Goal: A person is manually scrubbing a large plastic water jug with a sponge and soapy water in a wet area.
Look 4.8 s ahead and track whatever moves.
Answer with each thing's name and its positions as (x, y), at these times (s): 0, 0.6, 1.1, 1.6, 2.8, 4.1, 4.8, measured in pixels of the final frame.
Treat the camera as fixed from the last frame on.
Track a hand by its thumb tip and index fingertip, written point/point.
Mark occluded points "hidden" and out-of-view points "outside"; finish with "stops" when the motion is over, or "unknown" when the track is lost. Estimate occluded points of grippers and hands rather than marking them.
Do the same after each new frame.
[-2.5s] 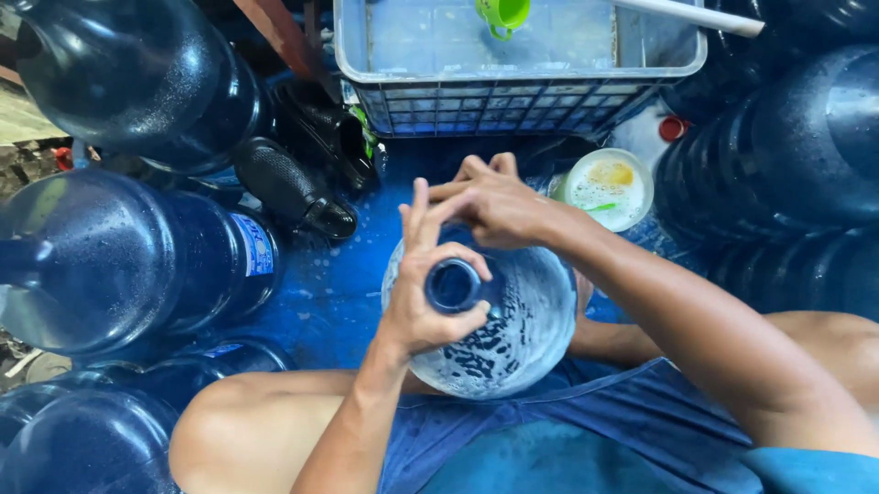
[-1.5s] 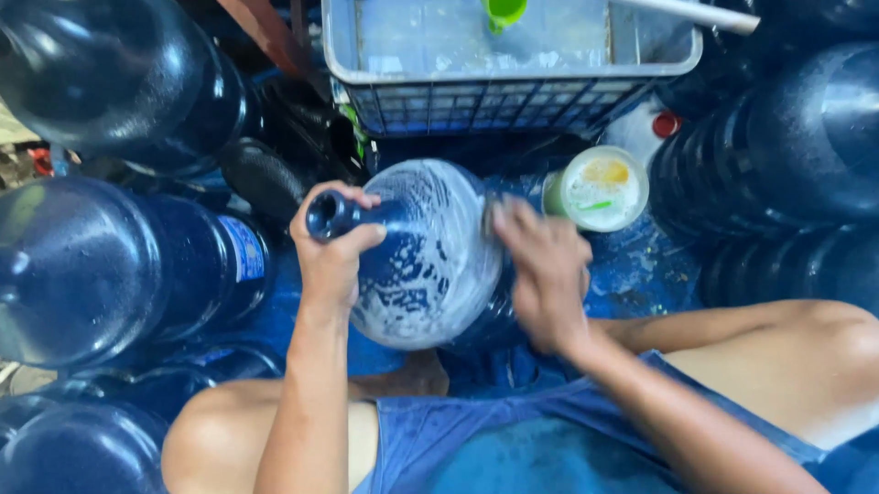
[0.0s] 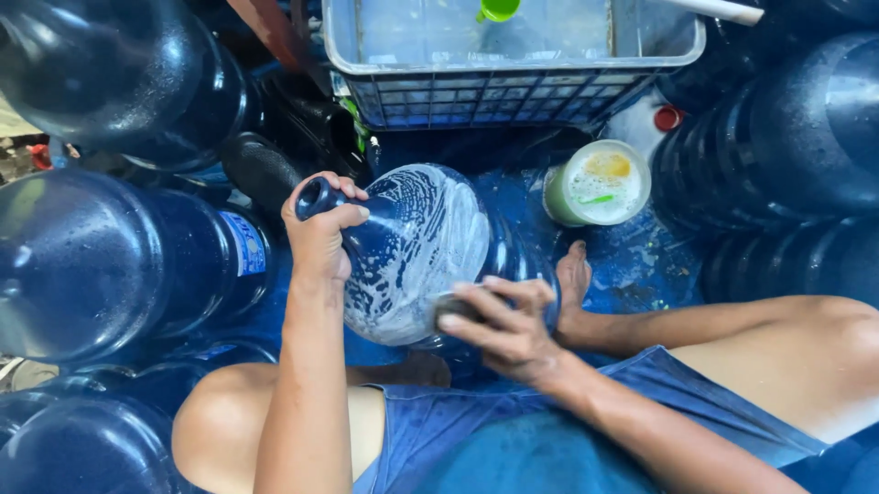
soapy blue water jug: (433, 261) (434, 266) (428, 264) (427, 260) (427, 254) (432, 225) (425, 243)
dark scrubbing sponge: (453, 312) (499, 229) (478, 235) (447, 306) (466, 307) (483, 198) (486, 184)
left hand: (375, 216)/(341, 189) (383, 220)/(353, 193) (400, 253)/(375, 230) (390, 252)/(367, 233) (364, 240)/(341, 220) (393, 179)/(363, 162) (368, 207)/(342, 192)
right hand: (481, 318)/(445, 309) (495, 278)/(469, 255) (509, 264)/(462, 251) (496, 306)/(440, 297) (484, 324)/(456, 314) (513, 235)/(488, 202) (513, 221)/(479, 188)

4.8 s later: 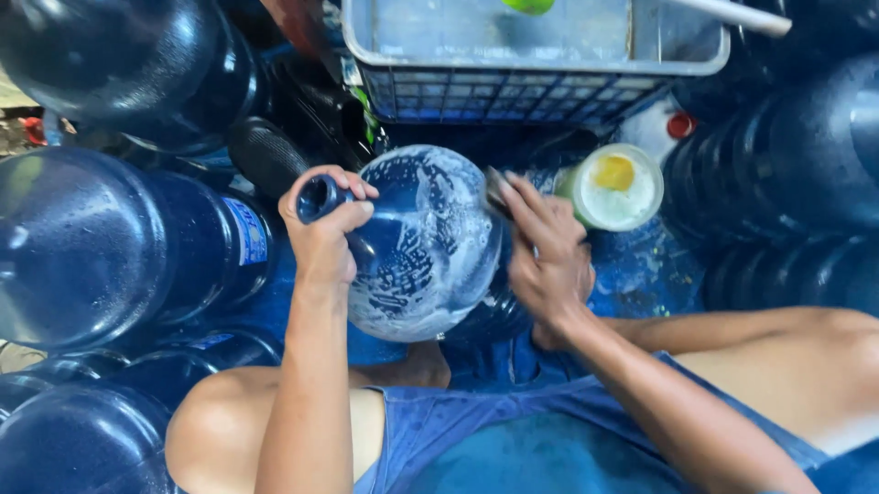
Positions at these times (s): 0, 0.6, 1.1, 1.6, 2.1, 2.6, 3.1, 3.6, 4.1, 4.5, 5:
soapy blue water jug: (431, 247) (433, 249) (431, 251) (426, 250) (460, 271) (441, 253) (438, 272) (439, 245) (441, 258) (434, 256) (439, 239)
dark scrubbing sponge: (499, 191) (433, 308) (467, 198) (442, 215) (429, 175) (462, 279) (430, 303) (398, 329) (526, 227) (506, 232) (418, 308)
left hand: (375, 207)/(349, 191) (391, 221)/(366, 201) (413, 226)/(393, 211) (423, 235)/(410, 198) (465, 260)/(446, 159) (423, 211)/(407, 193) (429, 235)/(414, 218) (430, 210)/(415, 192) (422, 212)/(411, 198) (390, 200)/(378, 192) (349, 176)/(330, 164)
right hand: (524, 229)/(492, 195) (491, 306)/(429, 292) (520, 242)/(452, 205) (483, 260)/(436, 210) (481, 193)/(446, 191) (516, 310)/(455, 260) (444, 194)/(394, 194) (435, 354)/(391, 323) (546, 275)/(515, 233) (514, 290)/(496, 244) (447, 327)/(421, 309)

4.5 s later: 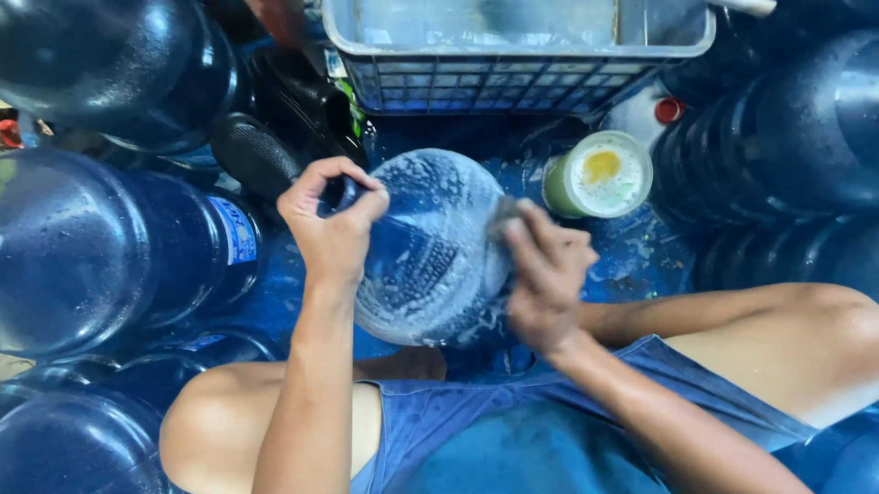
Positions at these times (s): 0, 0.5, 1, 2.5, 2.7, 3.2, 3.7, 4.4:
soapy blue water jug: (434, 250) (437, 234) (441, 227) (457, 267) (476, 276) (453, 257) (432, 225) (428, 224)
dark scrubbing sponge: (505, 222) (420, 304) (477, 292) (496, 200) (435, 190) (591, 185) (592, 158) (489, 229)
left hand: (387, 196)/(375, 187) (344, 173)/(324, 162) (371, 199)/(335, 187) (449, 260)/(448, 235) (473, 268)/(468, 254) (403, 232)/(373, 220) (321, 205)/(282, 208) (310, 196)/(276, 198)
right hand: (517, 281)/(496, 235) (450, 321)/(423, 304) (501, 312)/(475, 287) (528, 265)/(483, 205) (484, 181)/(423, 181) (610, 227)/(582, 184) (593, 182)/(594, 150) (491, 251)/(491, 219)

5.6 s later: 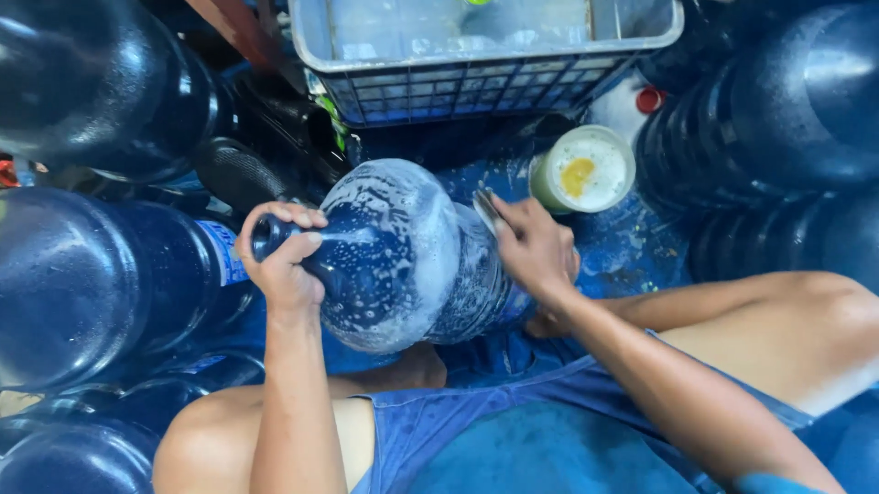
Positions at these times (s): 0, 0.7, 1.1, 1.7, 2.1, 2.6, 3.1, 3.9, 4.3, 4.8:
soapy blue water jug: (408, 255) (404, 219) (402, 229) (412, 223) (416, 244) (417, 241) (419, 250) (413, 233) (420, 226) (420, 239)
dark scrubbing sponge: (488, 211) (453, 252) (466, 248) (465, 243) (455, 167) (459, 268) (489, 205) (480, 186) (462, 243) (463, 242)
left hand: (331, 241)/(292, 226) (280, 198)/(242, 216) (283, 202)/(253, 216) (306, 196)/(264, 192) (329, 201)/(285, 193) (309, 189)/(262, 191) (327, 215)/(285, 201) (314, 191)/(276, 192) (309, 193)/(273, 196) (322, 199)/(285, 194)
right hand: (492, 231)/(488, 207) (456, 276)/(452, 249) (461, 264)/(463, 236) (465, 269)/(468, 230) (475, 192)/(459, 163) (484, 305)/(457, 260) (507, 233)/(488, 202) (498, 213)/(484, 173) (451, 268)/(465, 222) (489, 254)/(469, 225)

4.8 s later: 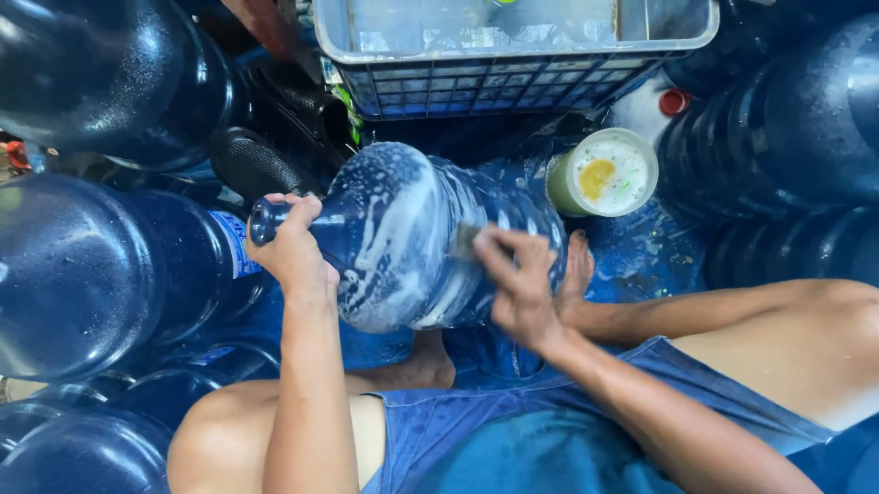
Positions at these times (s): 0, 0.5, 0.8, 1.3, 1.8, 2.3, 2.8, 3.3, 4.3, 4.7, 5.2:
soapy blue water jug: (423, 239) (429, 253) (430, 253) (421, 228) (431, 240) (434, 245) (429, 231) (430, 218) (421, 239) (419, 219) (425, 225)
dark scrubbing sponge: (468, 243) (480, 195) (484, 187) (469, 167) (463, 147) (476, 159) (598, 174) (495, 219) (497, 187) (489, 193) (441, 187)
left hand: (322, 199)/(284, 195) (338, 215)/(301, 203) (342, 226)/(304, 211) (340, 227)/(294, 212) (370, 246)/(328, 228) (374, 250)/(333, 230) (337, 194)/(285, 168) (341, 192)/(298, 186) (336, 221)/(297, 207) (302, 207)/(267, 204) (315, 206)/(279, 199)
right hand: (496, 254)/(475, 225) (508, 224)/(477, 196) (503, 219)/(479, 188) (491, 199)/(476, 162) (479, 161)/(474, 144) (493, 179)/(485, 151) (593, 185)/(595, 174) (493, 246)/(496, 202) (506, 211)/(498, 176) (502, 222)/(482, 199) (477, 212)/(447, 191)

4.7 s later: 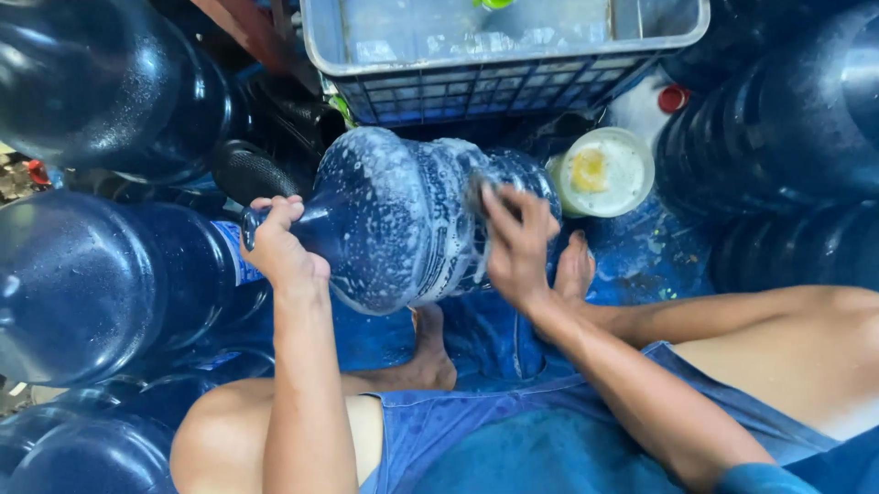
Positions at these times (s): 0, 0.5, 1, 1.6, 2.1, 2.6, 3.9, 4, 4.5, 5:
soapy blue water jug: (416, 221) (422, 226) (425, 227) (418, 226) (424, 224) (419, 232) (416, 240) (412, 239) (420, 245) (411, 239)
dark scrubbing sponge: (479, 193) (433, 188) (463, 214) (593, 168) (496, 236) (510, 209) (486, 226) (481, 222) (502, 176) (475, 223)
left hand: (303, 210)/(270, 208) (315, 209)/(280, 203) (320, 215)/(286, 205) (315, 226)/(275, 214) (306, 209)/(266, 214) (306, 215)/(270, 210) (300, 198)/(253, 195) (298, 201)/(258, 208) (346, 259)/(295, 236) (302, 202)/(262, 205)
right hand: (493, 222)/(472, 199) (469, 212)/(437, 191) (490, 231)/(462, 213) (595, 183)/(590, 163) (485, 250)/(491, 220) (533, 232)/(506, 198) (513, 243)/(487, 219) (513, 238)/(480, 215) (518, 198)/(491, 170) (507, 263)/(474, 222)

